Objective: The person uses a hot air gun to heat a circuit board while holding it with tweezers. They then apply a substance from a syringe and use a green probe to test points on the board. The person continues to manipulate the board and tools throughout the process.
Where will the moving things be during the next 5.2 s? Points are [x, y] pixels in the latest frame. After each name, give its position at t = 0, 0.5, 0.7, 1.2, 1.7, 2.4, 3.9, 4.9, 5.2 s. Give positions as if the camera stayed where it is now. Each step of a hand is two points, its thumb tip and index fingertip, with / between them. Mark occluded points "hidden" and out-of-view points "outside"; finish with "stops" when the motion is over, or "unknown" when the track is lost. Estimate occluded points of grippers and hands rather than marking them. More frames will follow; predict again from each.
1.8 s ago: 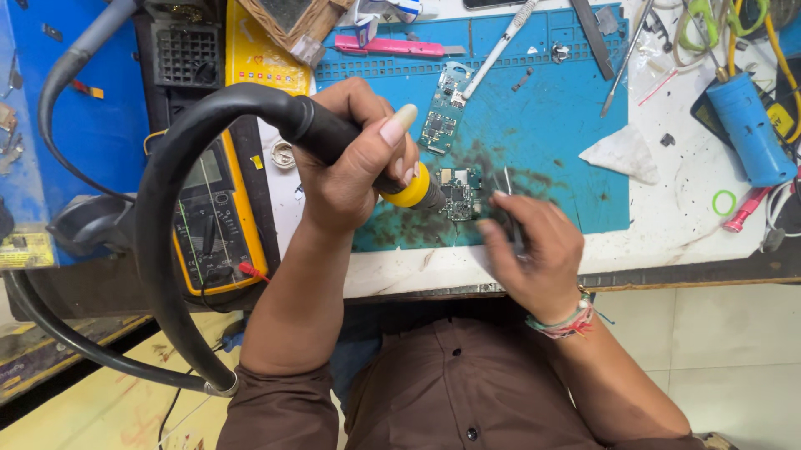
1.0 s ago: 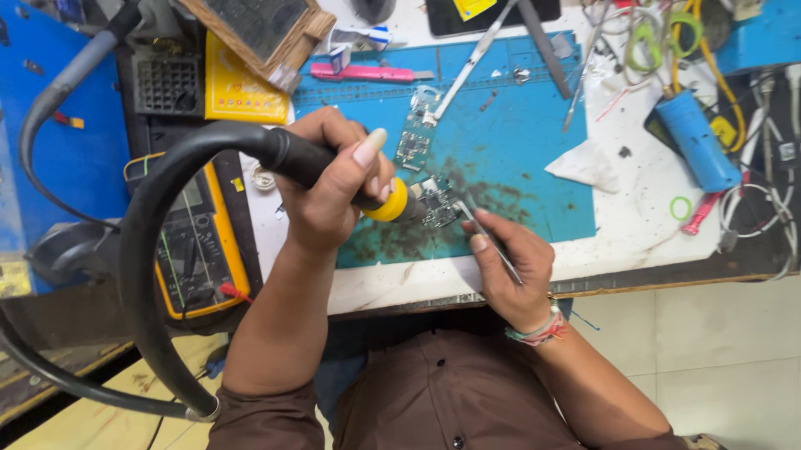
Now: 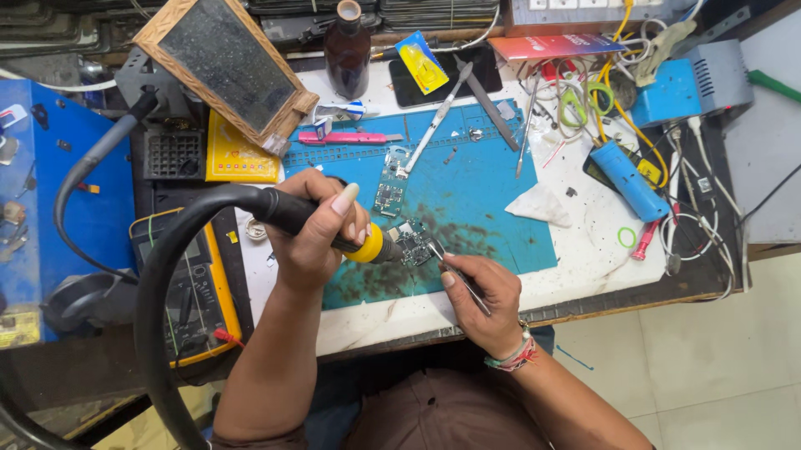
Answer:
left hand: [346, 196]/[335, 218] [344, 197]/[332, 219] [347, 198]/[335, 218] [350, 198]/[338, 219] [354, 201]/[344, 218] [351, 201]/[339, 219] [353, 202]/[342, 219] stops

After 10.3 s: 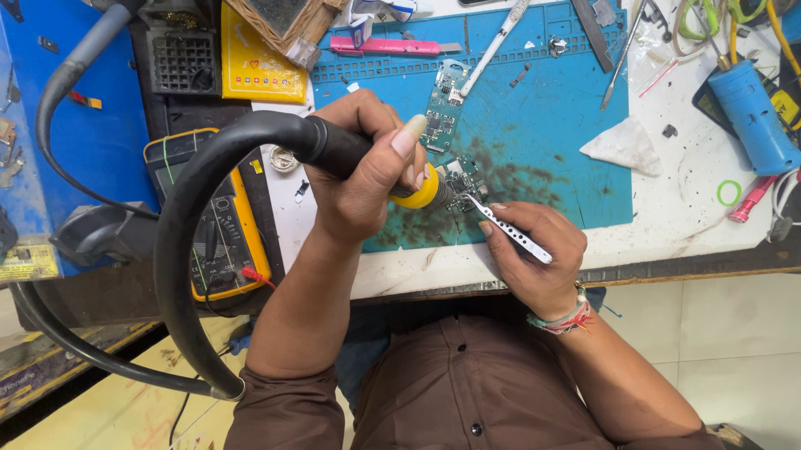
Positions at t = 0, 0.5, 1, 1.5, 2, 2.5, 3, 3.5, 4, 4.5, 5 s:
black hot air gun with yellow collar: [418, 188] [419, 189] [419, 188] [402, 254] [4, 228] [87, 215] [86, 229] stops
curved metal tweezers with holes: [511, 230] [512, 231] [513, 230] [518, 235] [524, 239] [515, 243] [571, 178] stops
left hand: [409, 131]/[389, 156] [409, 135]/[389, 157] [410, 134]/[391, 155] [350, 225]/[352, 241] outside [105, 318]/[162, 266] [326, 278]/[324, 274] [427, 273]/[421, 271] [428, 245]/[419, 209] [446, 225]/[440, 171] [450, 225]/[446, 202]
right hand: [486, 224]/[498, 209] [488, 224]/[500, 210] [489, 223]/[499, 210] [497, 227]/[509, 215] [501, 231]/[513, 219] [492, 233]/[503, 222] [586, 208]/[638, 173] outside outside [516, 248]/[526, 238] [514, 242]/[528, 239]

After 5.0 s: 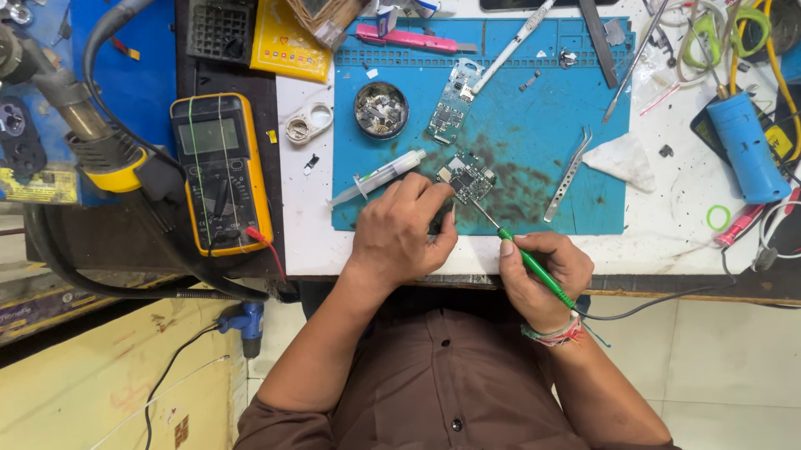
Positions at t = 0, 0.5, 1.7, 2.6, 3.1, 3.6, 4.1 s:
curved metal tweezers with holes: [567, 176] [567, 176] [569, 164] [532, 205] [492, 244] [421, 204] [421, 198]
green-handled soldering probe: [524, 255] [522, 254] [597, 183] [570, 235] [536, 268] [527, 251] [521, 249]
left hand: [450, 215]/[448, 192] [450, 216]/[448, 191] [443, 211]/[433, 212] [475, 261]/[490, 242] [476, 251]/[487, 225] [430, 203]/[421, 191] [438, 200]/[427, 185]
right hand: [508, 240]/[522, 238] [506, 238]/[521, 238] [545, 186]/[587, 170] [542, 221]/[557, 216] [498, 261]/[531, 259] [512, 234]/[522, 226] [503, 234]/[516, 231]

